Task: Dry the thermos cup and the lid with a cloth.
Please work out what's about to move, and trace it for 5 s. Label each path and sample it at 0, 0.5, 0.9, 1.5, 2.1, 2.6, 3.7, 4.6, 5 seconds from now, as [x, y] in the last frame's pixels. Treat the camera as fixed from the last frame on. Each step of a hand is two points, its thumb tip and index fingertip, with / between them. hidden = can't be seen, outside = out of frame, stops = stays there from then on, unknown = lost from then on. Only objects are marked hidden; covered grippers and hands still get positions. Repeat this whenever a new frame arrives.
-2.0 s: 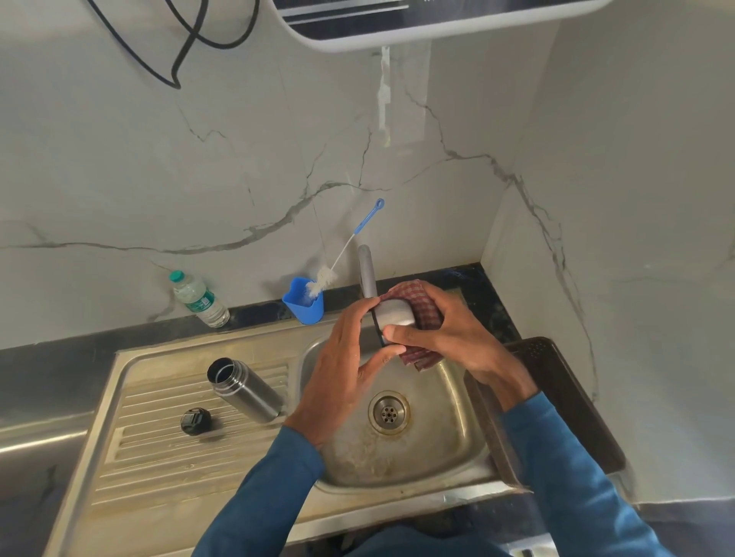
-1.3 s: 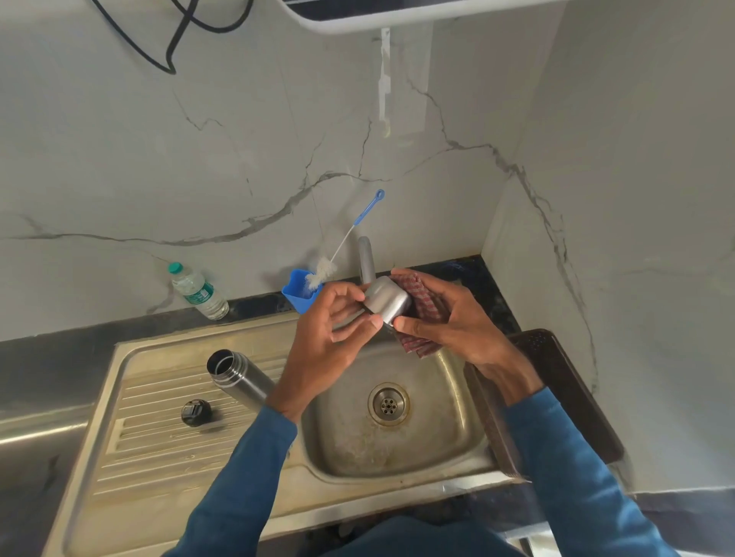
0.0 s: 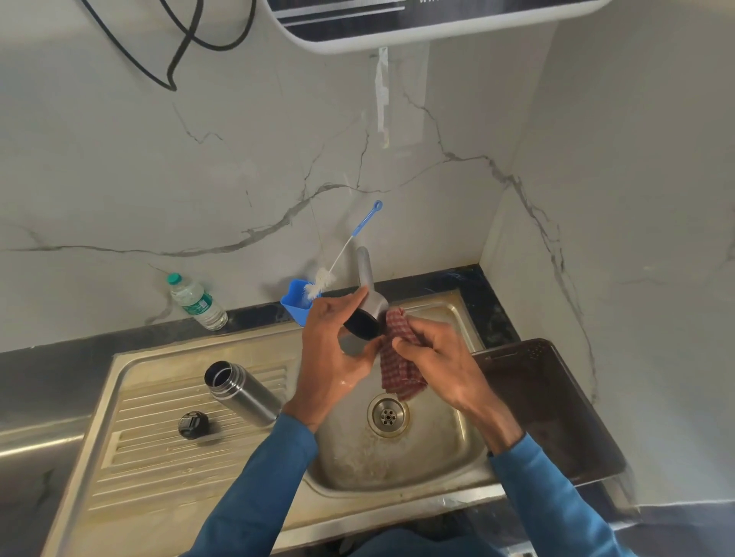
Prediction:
small steel thermos cup: [366, 318] [364, 320] [367, 326] [373, 330] [390, 334] [387, 324] [377, 337] [373, 346] [329, 380]
red checkered cloth: [400, 358] [397, 360] [399, 363] [403, 335] [405, 314] [414, 342] [403, 342] [404, 358] [379, 379]
left hand: [389, 341]/[366, 288] [388, 337]/[361, 291] [392, 340]/[369, 297] [394, 353]/[381, 308] [396, 358]/[373, 296] [393, 348]/[379, 299] [392, 363]/[360, 331] [385, 371]/[357, 334] [353, 397]/[329, 356]
right hand: [398, 335]/[388, 335] [396, 337]/[386, 339] [397, 344]/[385, 331] [404, 339]/[391, 322] [408, 319]/[391, 299] [422, 315]/[407, 309] [408, 326]/[393, 316] [404, 329]/[387, 324] [389, 352]/[377, 352]

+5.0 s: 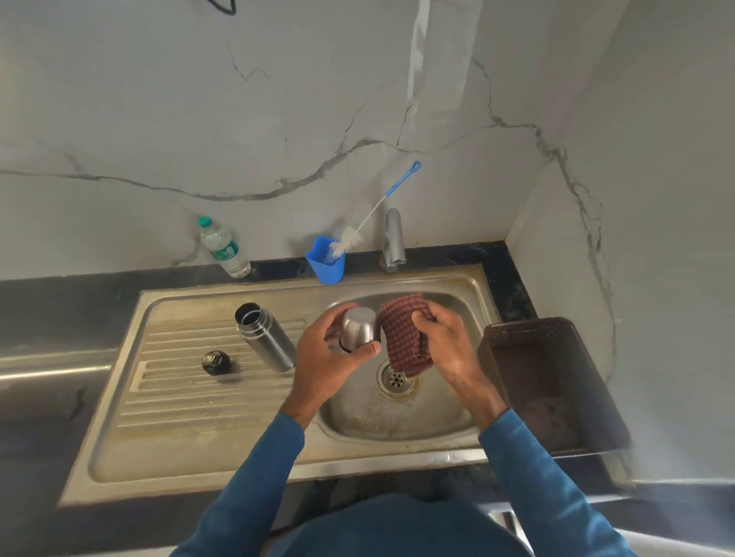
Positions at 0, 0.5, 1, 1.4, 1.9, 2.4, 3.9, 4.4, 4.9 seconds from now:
small steel thermos cup: [358, 328] [273, 384] [235, 363] [252, 354] stops
black thermos stopper lid: [216, 363] [216, 363] hidden hidden hidden [225, 393] [380, 293] [375, 300] [383, 296]
red checkered cloth: [405, 334] [329, 372] [296, 391] [288, 380] [285, 378] [303, 383] [401, 307] [392, 297] [404, 312]
left hand: [380, 347]/[359, 306] [284, 406]/[275, 367] [228, 381]/[230, 356] [249, 371]/[248, 346] [226, 378]/[228, 354] [240, 420]/[244, 386] [388, 302]/[388, 290] [386, 310]/[389, 290] [378, 304]/[377, 276]
right hand: [418, 309]/[406, 309] [343, 354]/[334, 356] [310, 378]/[302, 382] [303, 366]/[295, 370] [302, 362]/[292, 365] [317, 365]/[312, 365] [403, 326]/[409, 284] [410, 318]/[399, 277] [410, 287]/[390, 272]

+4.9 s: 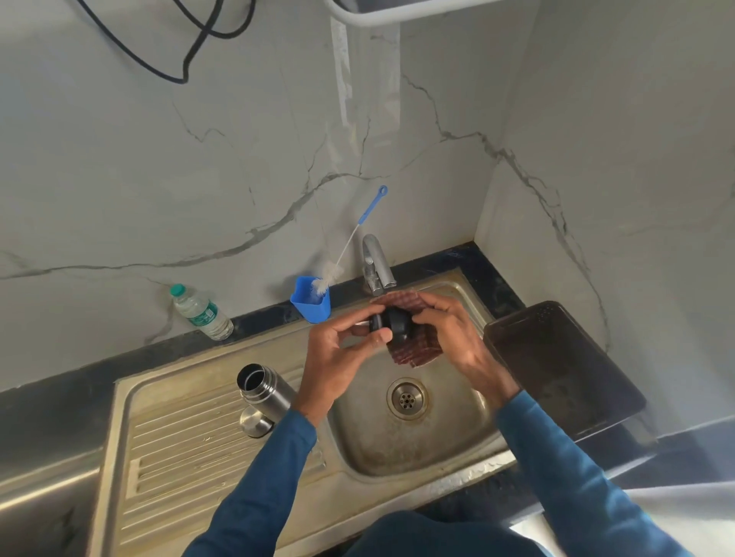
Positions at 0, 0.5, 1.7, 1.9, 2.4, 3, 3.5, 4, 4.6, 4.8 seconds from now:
black thermos stopper lid: [392, 325] [379, 312] [383, 315] [377, 313] [397, 333] [386, 332] [381, 340] [383, 351] [350, 372] [331, 396]
red checkered cloth: [416, 336] [398, 340] [405, 342] [402, 345] [417, 349] [406, 355] [404, 353] [405, 361] [376, 384] [359, 395]
left hand: [387, 334]/[378, 306] [381, 327]/[367, 298] [372, 322]/[367, 303] [375, 319]/[366, 302] [407, 339]/[397, 317] [395, 341]/[381, 322] [397, 352]/[386, 330] [387, 360]/[378, 339] [365, 380]/[349, 353] [348, 412]/[332, 372]
right hand: [415, 310]/[392, 300] [409, 322]/[398, 327] [414, 323]/[398, 322] [411, 330]/[399, 331] [428, 333]/[408, 328] [414, 342]/[402, 338] [413, 342]/[400, 333] [408, 347]/[388, 333] [373, 369]/[370, 347] [353, 385]/[351, 357]

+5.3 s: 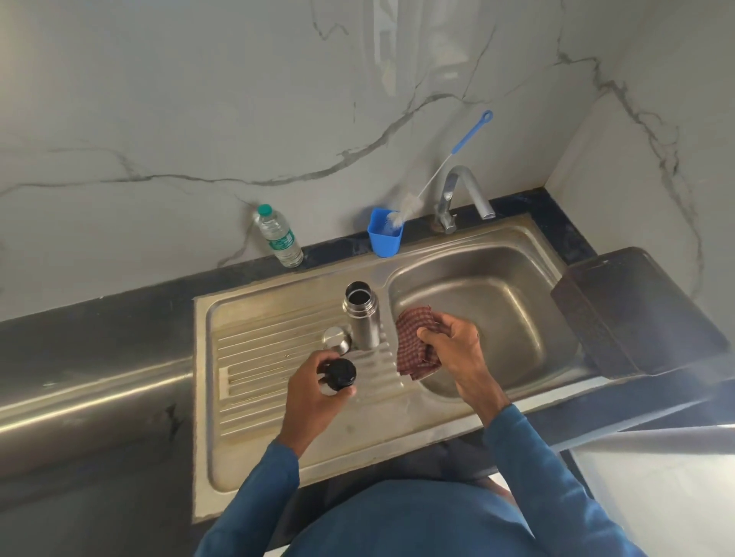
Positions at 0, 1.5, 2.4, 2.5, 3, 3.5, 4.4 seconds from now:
black thermos stopper lid: [338, 374] [308, 351] [308, 351] [309, 351] hidden hidden [307, 343]
left hand: [356, 393]/[341, 361] [323, 370]/[301, 339] [320, 365]/[301, 341] [322, 366]/[302, 341] [344, 351]/[340, 326] [337, 344]/[333, 320] [318, 358]/[301, 334]

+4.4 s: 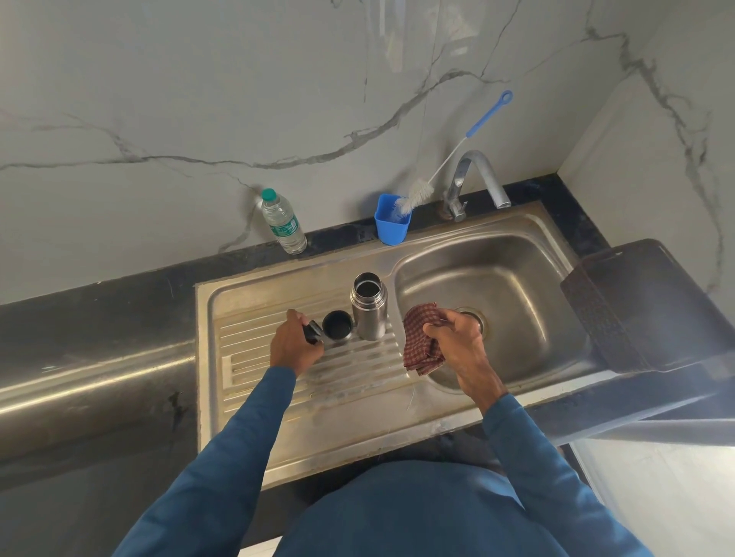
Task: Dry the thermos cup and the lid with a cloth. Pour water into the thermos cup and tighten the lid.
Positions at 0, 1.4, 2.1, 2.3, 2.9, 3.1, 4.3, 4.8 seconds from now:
red checkered cloth: [423, 338] [577, 280] [609, 285] [614, 281] [619, 291] stops
left hand: [322, 348]/[305, 324] [549, 282]/[556, 272] [609, 313]/[610, 286] [608, 311]/[614, 284] [495, 268]/[503, 258] [425, 257]/[433, 246] [295, 232]/[278, 213] [285, 198]/[276, 197]
right hand: [428, 325]/[429, 312] [588, 267]/[592, 251] [597, 305]/[602, 301] [605, 291]/[609, 293] [516, 248]/[507, 247] [456, 253]/[444, 250] [371, 241]/[360, 239] [373, 226]/[362, 224]

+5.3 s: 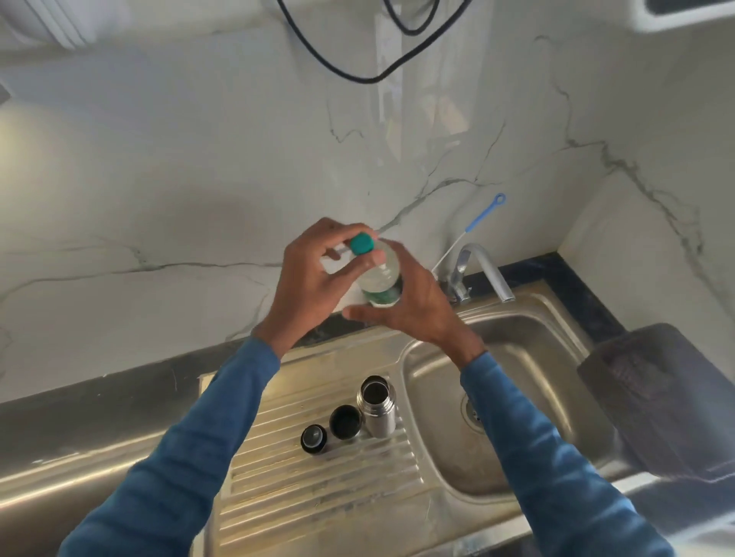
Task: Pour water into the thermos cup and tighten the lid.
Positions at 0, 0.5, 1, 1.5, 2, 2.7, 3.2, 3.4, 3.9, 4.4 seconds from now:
clear plastic water bottle: [380, 276] [485, 349] [468, 355] [446, 411] [452, 421] [453, 415] [455, 417] [455, 417] [457, 409] [458, 406]
green bottle cap: [361, 243] [495, 286] [461, 301] [355, 365] [354, 375] [351, 372] stops
left hand: [376, 249]/[371, 233] [491, 287]/[504, 275] [483, 293]/[458, 304] [370, 359]/[361, 361] [364, 371]/[360, 372] [362, 367]/[356, 368] stops
right hand: [349, 308]/[370, 251] [463, 358]/[462, 333] [428, 354]/[450, 319] [411, 425]/[427, 399] [405, 436]/[417, 401] [418, 431]/[421, 387] [420, 429]/[422, 383] [421, 430]/[425, 384] [426, 429]/[426, 381] [428, 427]/[423, 372]

